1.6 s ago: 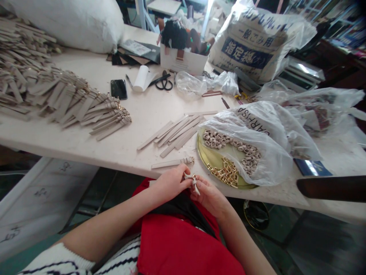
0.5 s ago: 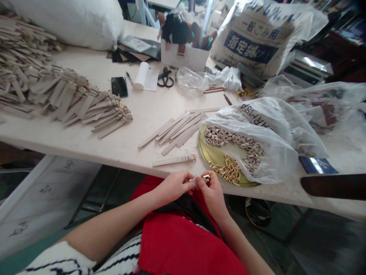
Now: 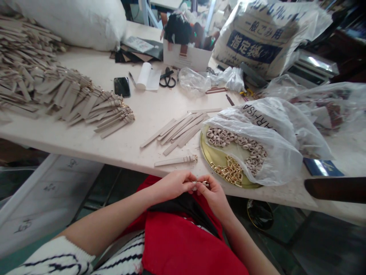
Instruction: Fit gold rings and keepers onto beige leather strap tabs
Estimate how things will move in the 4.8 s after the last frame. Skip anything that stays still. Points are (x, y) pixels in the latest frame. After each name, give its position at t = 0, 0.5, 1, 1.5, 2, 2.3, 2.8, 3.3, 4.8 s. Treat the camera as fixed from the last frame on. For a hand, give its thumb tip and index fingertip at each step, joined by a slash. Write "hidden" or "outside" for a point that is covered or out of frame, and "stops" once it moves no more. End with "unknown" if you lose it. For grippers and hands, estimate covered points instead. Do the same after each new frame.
beige leather strap tab with gold ring: (196, 184) (191, 157) (175, 162) stops
beige leather strap: hidden hidden hidden (169, 130) (187, 172) (193, 174) (196, 179) (201, 174) (193, 176)
small beige keeper loop: hidden hidden hidden hidden (236, 150) (217, 160) (208, 177) (205, 174) hidden
left hand: (196, 185)/(196, 185) (191, 161)/(192, 157) (172, 149)/(169, 148) (167, 132)/(164, 128) (199, 159)/(202, 161) (204, 171)/(205, 179) (194, 179)/(191, 187) (203, 174)/(203, 176) (210, 165)/(204, 172)
right hand: (197, 184)/(198, 183) (197, 161)/(198, 155) (201, 167)/(199, 161) (251, 148)/(247, 145) (234, 150)/(236, 153) (220, 160)/(218, 158) (210, 175)/(207, 175) (214, 173)/(211, 172) (212, 167)/(215, 171)

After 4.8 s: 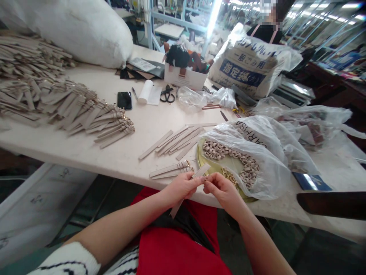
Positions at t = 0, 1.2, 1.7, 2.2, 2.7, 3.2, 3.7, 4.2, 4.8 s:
beige leather strap: (189, 189) (189, 187) (192, 188) (194, 189) (194, 189) (194, 190) (193, 182) (192, 175) (194, 180)
gold metal ring: (205, 180) (203, 180) (192, 190) (197, 191) (194, 191) (190, 191) hidden hidden hidden
small beige keeper loop: hidden hidden hidden hidden hidden hidden (226, 155) (219, 161) (200, 178)
left hand: (205, 178)/(199, 185) (191, 188)/(189, 195) (196, 190)/(193, 196) (197, 190)/(194, 197) (195, 188)/(191, 191) (197, 194)/(189, 196) (198, 184)/(193, 188) (198, 174)/(193, 180) (195, 184)/(193, 189)
right hand: (207, 180)/(209, 184) (205, 183)/(205, 178) (199, 189)/(199, 189) (202, 185)/(201, 189) (198, 186)/(196, 189) (195, 190)/(194, 191) (223, 158)/(222, 159) (219, 161)/(217, 163) (201, 179)/(196, 180)

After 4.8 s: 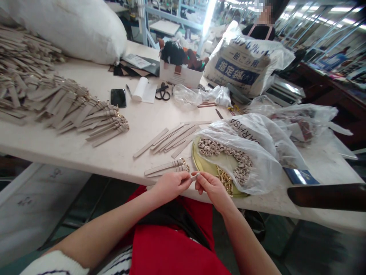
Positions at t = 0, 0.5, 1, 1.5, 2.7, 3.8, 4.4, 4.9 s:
beige leather strap tab with gold ring: (164, 173) (164, 173) (164, 173) (164, 173) (164, 173) (164, 173) (164, 173) (173, 167)
beige leather strap tab with gold ring: (165, 166) (165, 166) (165, 166) (165, 166) (165, 166) (165, 166) (165, 166) (171, 162)
beige leather strap: (190, 177) (189, 179) (187, 184) (185, 192) (185, 199) (182, 196) (184, 196) (175, 172)
gold metal ring: hidden (187, 182) (190, 184) (190, 193) (198, 198) hidden hidden (186, 170)
small beige keeper loop: (196, 175) (193, 178) (192, 189) (191, 198) (187, 199) (185, 196) (186, 196) hidden
left hand: (191, 181)/(190, 186) (187, 184)/(191, 176) (187, 186)/(185, 181) (189, 194)/(184, 196) (188, 202)/(185, 203) (185, 201)/(178, 211) (188, 198)/(182, 206) (171, 170)/(171, 159)
right hand: (197, 176)/(192, 177) (198, 178)/(197, 178) (192, 183)/(188, 185) (192, 191)/(189, 192) (191, 198)/(191, 198) (189, 197)/(186, 197) (191, 196)/(188, 194) (191, 177)/(193, 167)

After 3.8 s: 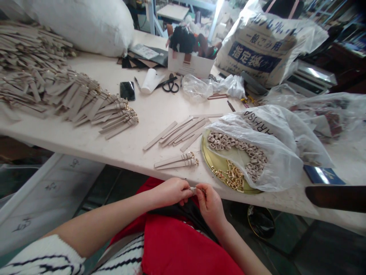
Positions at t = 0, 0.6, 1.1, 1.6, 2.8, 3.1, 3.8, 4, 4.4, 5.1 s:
beige leather strap tab with gold ring: (177, 165) (177, 165) (183, 160) (178, 160) hidden hidden hidden hidden hidden hidden
beige leather strap tab with gold ring: (174, 160) (174, 160) (181, 155) (178, 155) hidden hidden hidden hidden hidden hidden
beige leather strap: (192, 189) (193, 189) (184, 165) (182, 165) hidden hidden hidden hidden hidden hidden
beige leather strap: (160, 136) (160, 136) (160, 136) (160, 136) (182, 145) (191, 149) (188, 168) (187, 168) (202, 159) (196, 175)
small beige keeper loop: hidden hidden hidden hidden hidden hidden hidden (225, 149) (223, 152) (210, 175)
left hand: (195, 193)/(187, 203) (197, 190)/(191, 198) (180, 163)/(180, 152) (168, 157)/(172, 157) (175, 131)/(175, 134) (192, 155)/(199, 140) (201, 159)/(208, 153) (200, 160)/(208, 153) (208, 157)/(208, 164) (194, 181)/(193, 185)
right hand: (198, 190)/(195, 190) (201, 189)/(197, 186) (201, 170)/(202, 161) (201, 174)/(199, 169) (222, 162)/(218, 158) (243, 145)/(241, 144) (230, 149)/(233, 149) (227, 150)/(226, 149) (226, 151)/(224, 153) (214, 172)/(212, 169)

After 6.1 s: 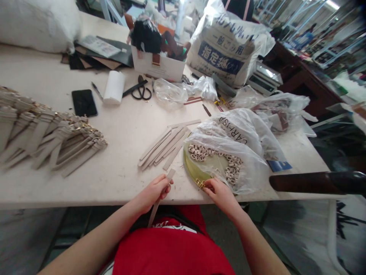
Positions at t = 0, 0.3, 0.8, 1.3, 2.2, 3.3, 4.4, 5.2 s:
beige leather strap: (161, 196) (164, 197) (185, 181) (183, 188) (178, 180) (182, 186) (189, 187) (174, 181)
gold metal ring: (202, 186) (202, 185) (208, 176) (194, 179) (195, 174) (184, 188) hidden hidden
left hand: (171, 181)/(172, 185) (173, 187)/(173, 194) (194, 179)/(190, 183) (196, 178)/(192, 182) (183, 179)/(182, 185) (186, 186)/(183, 194) (189, 188)/(184, 199) (179, 182)/(182, 179)
right hand: (206, 188)/(205, 187) (204, 186)/(204, 187) (209, 176)/(205, 172) (194, 180)/(192, 173) (197, 177)/(197, 170) (189, 187)/(187, 187) (191, 189)/(192, 191) (195, 159)/(194, 161)

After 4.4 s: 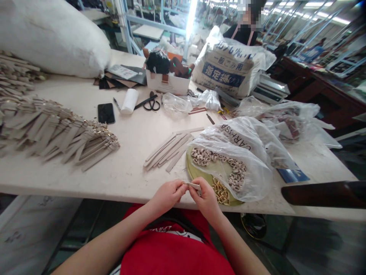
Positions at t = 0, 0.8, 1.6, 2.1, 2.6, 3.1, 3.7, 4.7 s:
beige leather strap: (189, 185) (175, 179) (175, 178) (178, 178) (174, 177) (176, 178) (177, 180) (176, 177)
small beige keeper loop: hidden (195, 159) (183, 173) (187, 172) (181, 172) hidden hidden hidden
left hand: (188, 186)/(183, 197) (179, 180)/(183, 179) (174, 183)/(180, 174) (176, 180)/(177, 185) (174, 178)/(176, 177) (174, 185)/(177, 174) (175, 186)/(179, 174) (178, 178)/(178, 182)
right hand: (190, 187)/(191, 189) (197, 163)/(197, 164) (178, 177)/(182, 180) (187, 171)/(188, 175) (179, 174)/(181, 175) (180, 179)/(181, 180) (178, 184)/(181, 183) (196, 163)/(193, 162)

